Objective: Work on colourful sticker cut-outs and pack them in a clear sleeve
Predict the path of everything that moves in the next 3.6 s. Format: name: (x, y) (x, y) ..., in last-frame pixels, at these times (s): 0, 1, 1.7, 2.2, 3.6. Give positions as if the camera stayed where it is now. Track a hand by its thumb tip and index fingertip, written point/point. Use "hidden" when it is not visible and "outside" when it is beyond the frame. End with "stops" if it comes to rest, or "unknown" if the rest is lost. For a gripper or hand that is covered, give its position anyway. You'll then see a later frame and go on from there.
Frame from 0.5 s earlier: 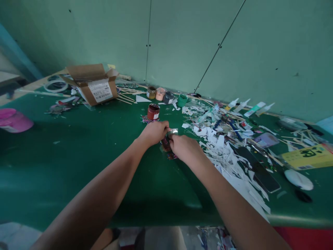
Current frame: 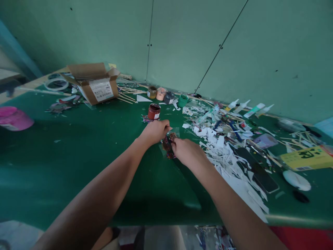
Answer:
clear sleeve with colourful stickers: (169, 144) (170, 143) (173, 142) (176, 132) (164, 106)
small metal snips: (171, 142) (177, 143) (183, 144) (199, 131) (190, 123)
left hand: (169, 128)/(168, 130) (168, 127)/(167, 130) (168, 126)/(167, 128) (166, 116)/(166, 121) (167, 115)/(167, 123)
right hand: (173, 144)/(174, 148) (175, 143)/(176, 151) (180, 143)/(183, 152) (191, 133)/(195, 138) (186, 125)/(180, 120)

